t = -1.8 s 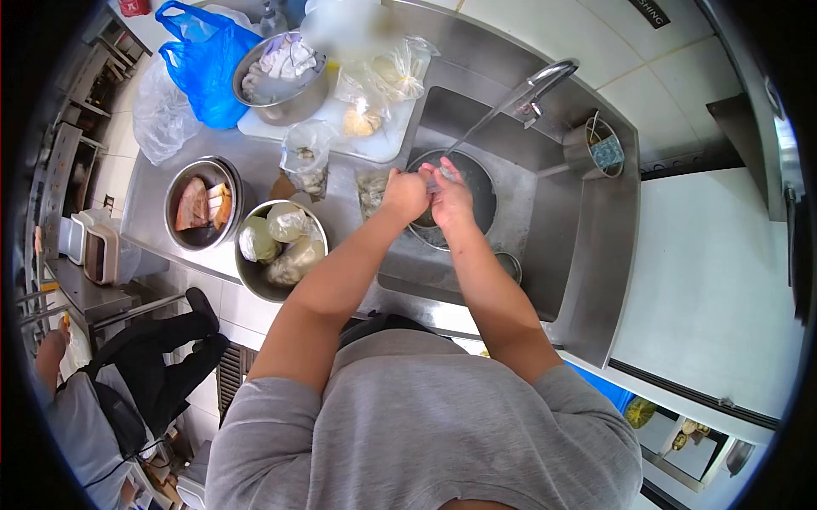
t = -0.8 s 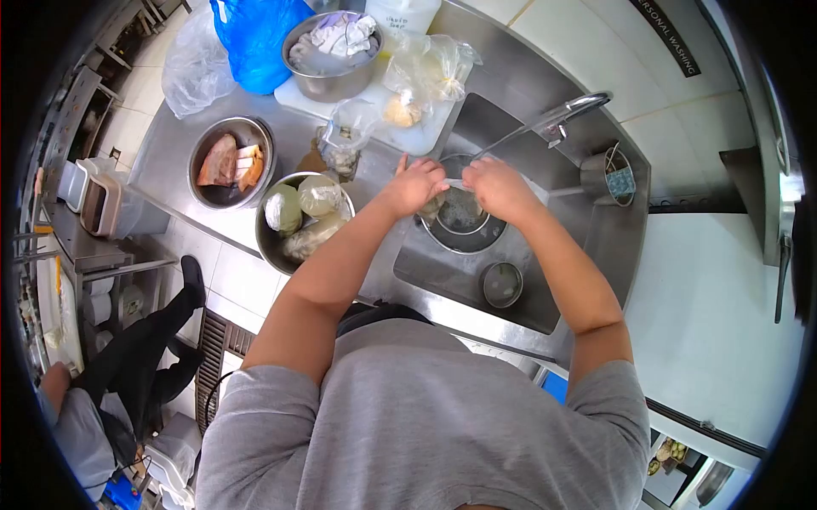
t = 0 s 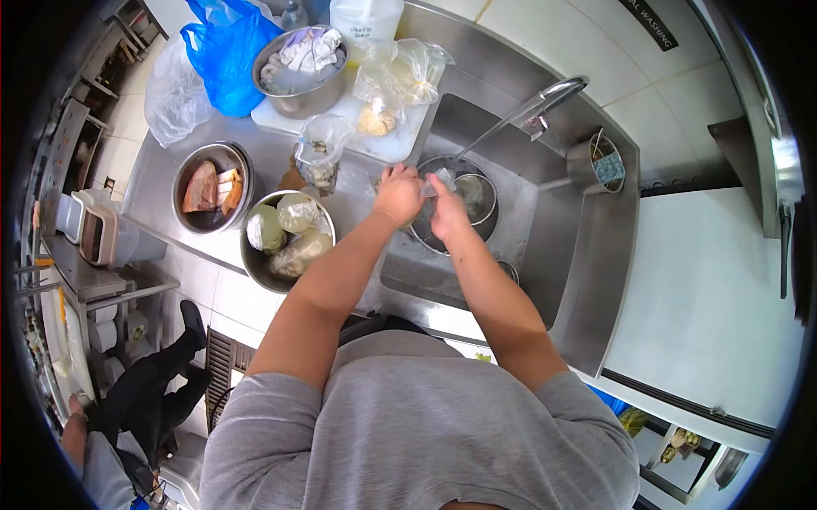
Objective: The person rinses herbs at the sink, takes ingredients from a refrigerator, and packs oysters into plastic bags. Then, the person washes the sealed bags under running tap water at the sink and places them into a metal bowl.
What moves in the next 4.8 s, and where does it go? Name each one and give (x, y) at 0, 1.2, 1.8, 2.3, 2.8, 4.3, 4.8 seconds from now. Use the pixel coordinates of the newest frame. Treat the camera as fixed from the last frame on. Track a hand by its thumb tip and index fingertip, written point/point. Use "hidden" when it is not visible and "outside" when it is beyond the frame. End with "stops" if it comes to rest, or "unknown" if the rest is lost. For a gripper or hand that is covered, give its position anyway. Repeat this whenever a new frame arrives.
clear plastic bag of oysters: (431, 186) (414, 205) (536, 185) (410, 195) (389, 207) (384, 208) (379, 219)
left hand: (421, 195)/(418, 187) (434, 187)/(420, 183) (509, 149)/(516, 146) (410, 174)/(414, 168) (384, 187)/(385, 179) (385, 179)/(386, 182) (384, 186)/(386, 189)
right hand: (432, 175)/(427, 182) (448, 184)/(451, 183) (471, 158)/(467, 160) (419, 167)/(418, 164) (392, 193)/(394, 187) (389, 184)/(395, 181) (389, 187)/(396, 184)

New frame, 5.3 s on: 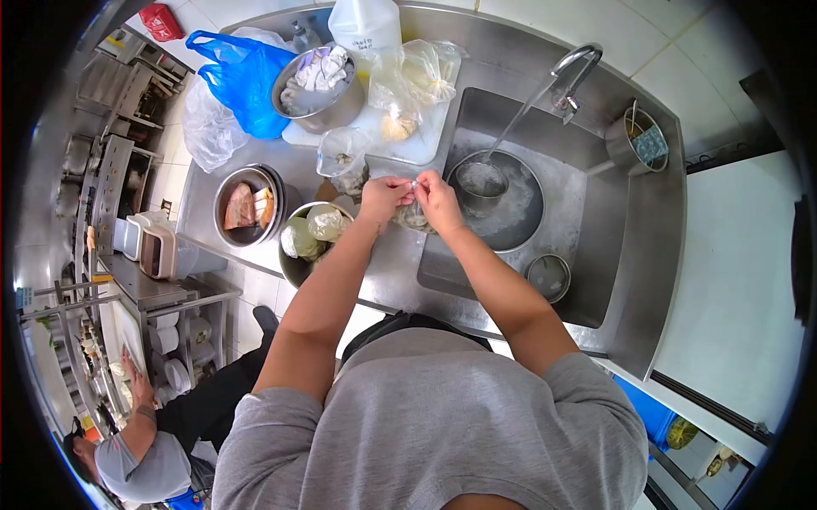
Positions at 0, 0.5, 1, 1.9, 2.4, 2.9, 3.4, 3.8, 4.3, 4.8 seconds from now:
clear plastic bag of oysters: (410, 215) (409, 202) (407, 206) (401, 211) (407, 202) (393, 200) (395, 198) (351, 214) (345, 226) (292, 266)
clear plastic bag of oysters: hidden hidden hidden hidden hidden hidden (314, 266) (311, 265) (313, 262) (291, 258)
left hand: (409, 184)/(411, 184) (401, 173)/(404, 169) (409, 177)/(411, 178) (394, 180)/(397, 182) (396, 198)/(398, 181) (387, 183)/(385, 174) (353, 247)/(347, 243) (343, 259)/(344, 258) (347, 254)/(352, 256) (269, 257)/(266, 256)
right hand: (416, 186)/(422, 180) (414, 175)/(422, 171) (416, 180)/(418, 174) (399, 192)/(402, 186) (403, 182)/(399, 177) (385, 167)/(388, 167) (406, 166)/(411, 165) (363, 178)/(367, 175) (354, 196)/(357, 193) (292, 259)/(293, 259)

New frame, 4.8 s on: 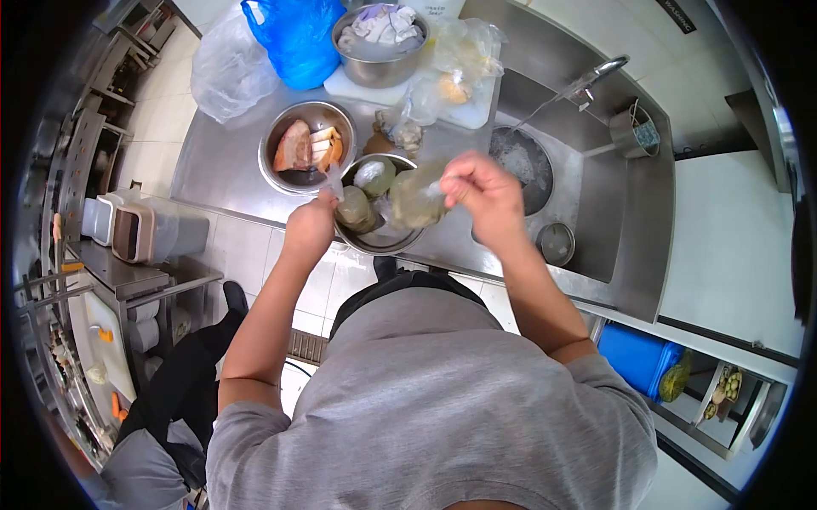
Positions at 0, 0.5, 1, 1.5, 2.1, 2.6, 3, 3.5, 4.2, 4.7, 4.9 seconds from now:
clear plastic bag of oysters: (416, 198) (374, 243) (377, 233) (390, 223) (413, 214) stops
clear plastic bag of oysters: (412, 119) (412, 119) (412, 119) (412, 119) (408, 115) (413, 115) (504, 140) (536, 115) (553, 106) (556, 127) (571, 140)
left hand: (335, 203)/(328, 203) (341, 205)/(336, 204) (342, 200)/(337, 203) (381, 233)/(378, 213) (402, 199)/(402, 199) (424, 187)/(417, 173) (518, 82)/(481, 69) (552, 96)/(546, 81) (578, 99)/(569, 73) (585, 101)/(592, 97) (619, 109)/(619, 100)
right hand: (442, 184)/(444, 184) (360, 231)/(361, 233) (379, 214)/(377, 206) (426, 212)/(418, 184) (417, 145)/(413, 123) (440, 88)/(443, 81) (549, 102)/(543, 95) (580, 111)/(575, 110) (601, 107)/(601, 103) (603, 114)/(604, 104) (617, 113)/(619, 105)

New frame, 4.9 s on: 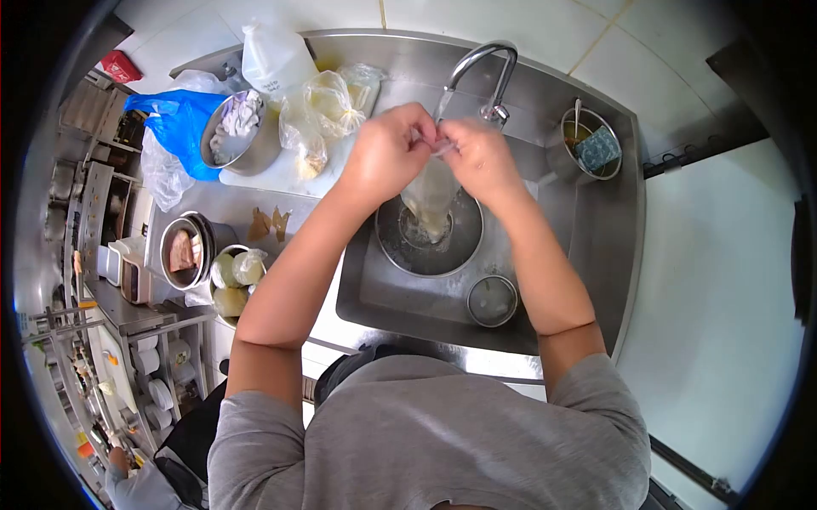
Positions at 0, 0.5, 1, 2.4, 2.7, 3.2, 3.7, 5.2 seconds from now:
clear plastic bag of oysters: (430, 194) (398, 252) (362, 269) (349, 224) (332, 248) (328, 257) (319, 265) (329, 268)
left hand: (427, 147)/(428, 131) (413, 188)/(415, 187) (402, 252)/(400, 237) (330, 198)/(330, 189) (314, 230)/(305, 224) (310, 252)/(306, 252) stops
right hand: (441, 151)/(440, 137) (341, 195)/(358, 178) (422, 221)/(393, 205) (338, 190)/(333, 185) (315, 244)/(312, 242) (316, 247)/(316, 243) (312, 251)/(312, 240) (313, 256)/(314, 249)

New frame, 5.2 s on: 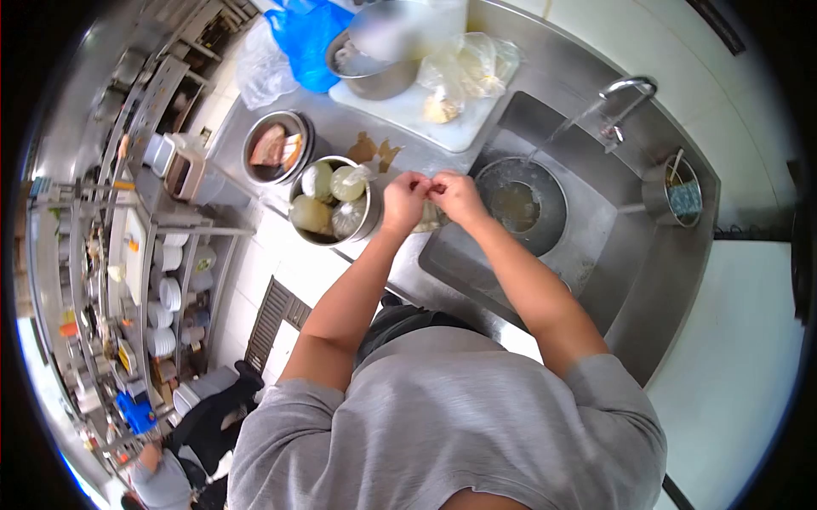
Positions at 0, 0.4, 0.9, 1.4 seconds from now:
clear plastic bag of oysters: (429, 214) (347, 181) (328, 220) (328, 220)
left hand: (425, 183)/(423, 185) (296, 179)/(303, 179) (277, 222)/(275, 218) (309, 232)/(321, 228)
right hand: (427, 195)/(430, 188) (480, 164)/(482, 152) (399, 247)/(397, 230) (384, 273)/(380, 256)

